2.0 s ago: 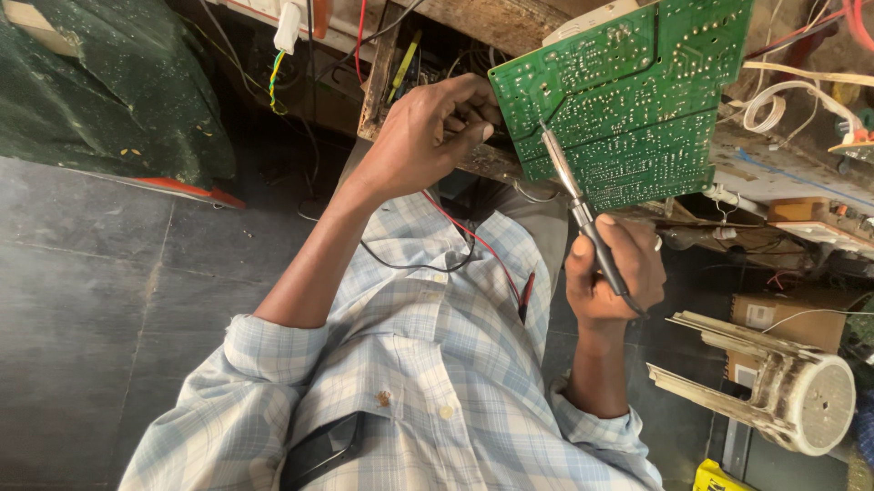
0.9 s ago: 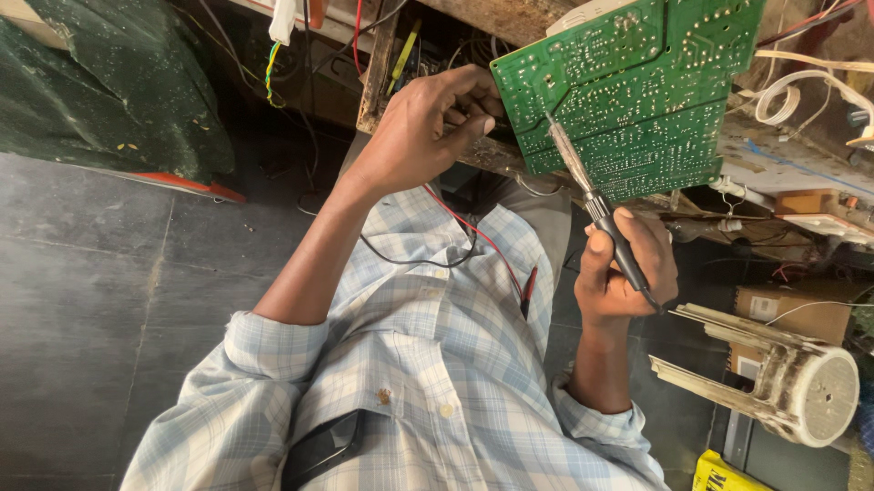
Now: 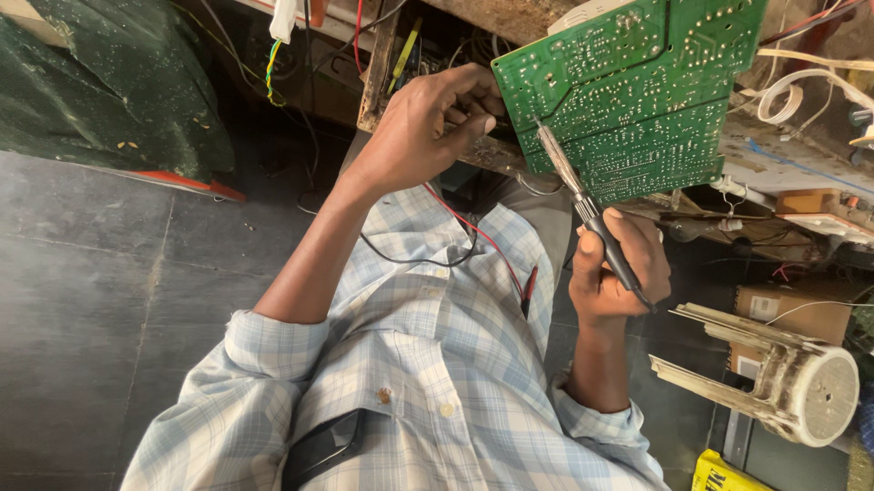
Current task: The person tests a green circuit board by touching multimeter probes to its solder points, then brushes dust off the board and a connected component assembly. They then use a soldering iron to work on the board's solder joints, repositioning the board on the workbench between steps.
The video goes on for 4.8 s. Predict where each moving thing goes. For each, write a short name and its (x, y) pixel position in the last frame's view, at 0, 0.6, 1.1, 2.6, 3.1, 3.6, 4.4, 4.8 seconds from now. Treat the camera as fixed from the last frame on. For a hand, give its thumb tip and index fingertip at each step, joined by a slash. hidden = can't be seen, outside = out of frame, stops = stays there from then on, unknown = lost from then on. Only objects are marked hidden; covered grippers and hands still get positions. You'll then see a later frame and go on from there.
soldering iron with black handle: (589, 211) (587, 215) (817, 212) hidden hidden hidden hidden hidden
red multimeter probe: (530, 289) (530, 289) (530, 289) (530, 289) (550, 299) (634, 332) (548, 316) (543, 315)
left hand: (487, 127)/(496, 97) (485, 128)/(496, 97) (493, 111)/(488, 65) (449, 261)/(447, 254) (424, 233)/(433, 219) (334, 148)/(327, 120) (326, 187)/(326, 183) (424, 338)/(436, 330)
right hand: (590, 232)/(617, 210) (592, 236)/(617, 213) (835, 251)/(812, 243) unknown

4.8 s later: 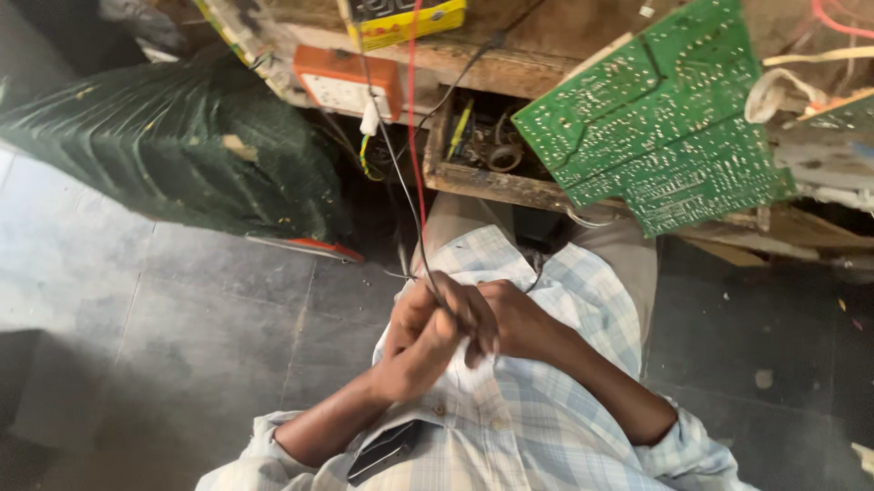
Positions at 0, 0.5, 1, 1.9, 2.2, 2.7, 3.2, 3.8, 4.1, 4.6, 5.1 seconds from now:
red multimeter probe: (574, 324) (569, 320) (544, 376) (560, 279) (522, 315) (522, 277) (533, 265) (534, 252) (530, 254) stops
black multimeter probe: hidden (515, 251) (523, 254) (538, 259) (508, 284) (498, 261) (518, 260) (518, 254) (521, 239) stops
paintbrush with red handle: hidden hidden hidden hidden hidden hidden outside (533, 245) (599, 197) (502, 267) (700, 193)
left hand: (439, 325)/(457, 325) (408, 282)/(397, 276) (553, 313)/(574, 260) (552, 268)/(562, 214) (556, 285)/(564, 299) (536, 241)/(551, 247) (556, 265)/(562, 210) (556, 253)/(554, 187) (559, 242)/(563, 207) (554, 243)/(552, 179) (552, 247)/(551, 195)
right hand: (462, 331)/(455, 321) (520, 317)/(526, 297) (489, 400)/(506, 370) (584, 271)/(566, 220) outside outside (805, 355)/(841, 344) (549, 303)/(565, 258) (578, 281)/(583, 228) (551, 292)/(545, 258) (609, 266)/(608, 244)

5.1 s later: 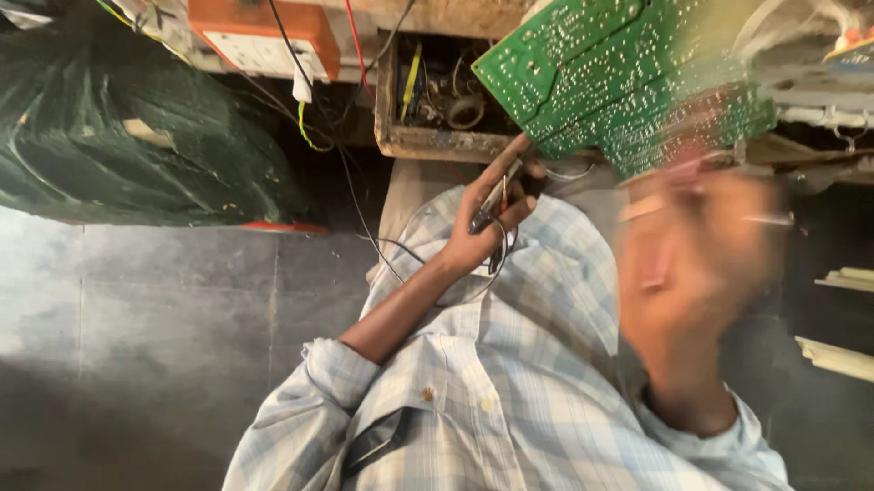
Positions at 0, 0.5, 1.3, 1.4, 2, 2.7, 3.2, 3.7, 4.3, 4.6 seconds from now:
red multimeter probe: (501, 215) (498, 214) (495, 210) (495, 206) (491, 223) (485, 246) (504, 236) (547, 224) (586, 156) (576, 156)
black multimeter probe: (493, 199) (489, 199) (486, 197) (487, 196) (483, 194) (472, 215) (483, 214) (466, 197) (462, 147) (457, 143)
paintbrush with red handle: (690, 143) (571, 166) (678, 212) (568, 265) outside hidden hidden hidden hidden hidden
left hand: (526, 208)/(521, 150) (524, 202)/(516, 137) (523, 207)/(521, 141) (524, 205)/(522, 139) (523, 208)/(517, 138) (485, 196)/(505, 157) (471, 187)/(520, 150) (456, 176)/(510, 158) (507, 134)/(501, 103) (499, 132)/(494, 109)
right hand: (594, 233)/(591, 208) (581, 245)/(571, 215) (668, 283)/(668, 257) (602, 305)/(598, 280) outside outside (518, 294)/(498, 263) (520, 245)/(528, 228) (564, 131)/(572, 118) (550, 133)/(554, 123)

